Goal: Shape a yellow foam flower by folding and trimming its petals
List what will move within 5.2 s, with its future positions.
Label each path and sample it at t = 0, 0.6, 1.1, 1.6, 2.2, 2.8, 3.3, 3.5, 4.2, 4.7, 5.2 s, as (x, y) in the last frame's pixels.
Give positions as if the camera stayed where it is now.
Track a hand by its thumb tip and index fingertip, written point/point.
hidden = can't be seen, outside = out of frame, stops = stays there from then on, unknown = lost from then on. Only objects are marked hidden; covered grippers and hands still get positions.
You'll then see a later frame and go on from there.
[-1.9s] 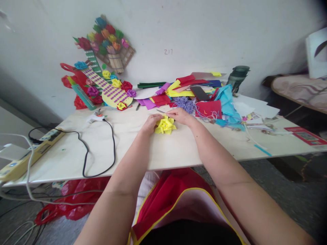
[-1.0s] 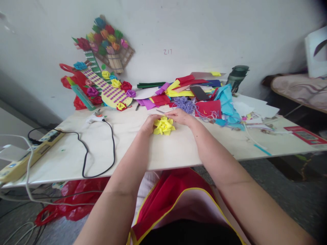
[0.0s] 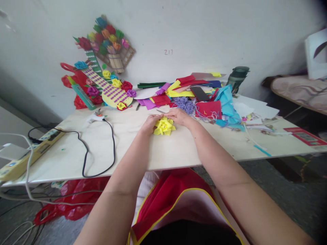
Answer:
right hand: (165, 117)/(162, 116) (165, 117)/(162, 116) (167, 116)/(165, 118) (167, 116)/(166, 118) (167, 117)/(165, 118) (168, 117)/(166, 117) (168, 118)/(165, 118) (168, 118)/(165, 118) (167, 118)/(169, 122) (168, 116)/(167, 119) (169, 115)/(167, 118)

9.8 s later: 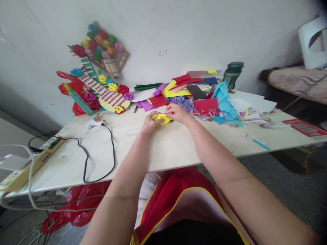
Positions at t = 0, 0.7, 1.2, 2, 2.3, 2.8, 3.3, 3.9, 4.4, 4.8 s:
thin wooden stick: (164, 113) (168, 111) (171, 110) (171, 111) (171, 111) (170, 111) (167, 114) stops
left hand: (165, 120)/(161, 116) (164, 119)/(157, 114) (163, 118)/(155, 113) (162, 119)/(158, 112) (162, 119)/(158, 112) (164, 121)/(161, 113) (165, 122)/(163, 116) (160, 118)/(161, 116) stops
right hand: (166, 115)/(163, 115) (170, 113)/(167, 110) (171, 111)/(172, 113) (172, 111)/(174, 114) (172, 111)/(175, 115) (172, 113)/(168, 110) (170, 115)/(164, 113) (167, 117)/(161, 115) (168, 116)/(161, 112) (167, 117)/(162, 115)

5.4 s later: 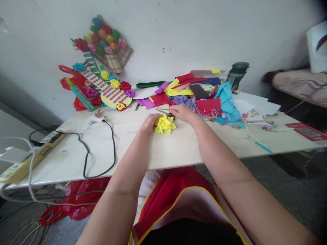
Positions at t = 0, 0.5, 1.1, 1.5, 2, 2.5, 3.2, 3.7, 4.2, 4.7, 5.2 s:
right hand: (169, 111)/(167, 113) (168, 114)/(164, 111) (168, 115)/(163, 112) (168, 115)/(163, 113) (168, 114)/(162, 113) (168, 115)/(161, 113) (165, 114)/(162, 114) (165, 115)/(163, 117) stops

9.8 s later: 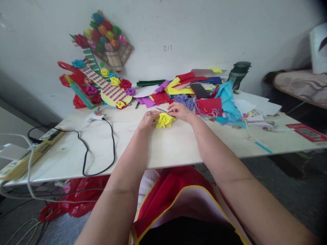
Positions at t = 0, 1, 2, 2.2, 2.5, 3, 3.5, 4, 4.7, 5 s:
yellow foam flower: (165, 120) (165, 119) (164, 118) (164, 118) (164, 117) (164, 116) (162, 113) (160, 112) stops
thin wooden stick: (166, 112) (164, 111) (164, 110) (164, 110) (163, 110) (163, 109) (165, 106) (169, 104) (172, 102) (170, 100)
left hand: (161, 114)/(161, 114) (161, 112)/(162, 113) (166, 117)/(164, 114) (165, 117)/(163, 113) (166, 117)/(163, 112) (166, 116)/(162, 110) (163, 115)/(159, 110) (160, 113)/(156, 108) stops
right hand: (168, 114)/(167, 115) (167, 113)/(165, 115) (168, 111)/(165, 113) (168, 111)/(165, 113) (168, 112)/(165, 113) (166, 111)/(165, 112) (166, 111)/(165, 111) (170, 109)/(169, 109) (170, 111)/(170, 109) (167, 109)/(169, 111)

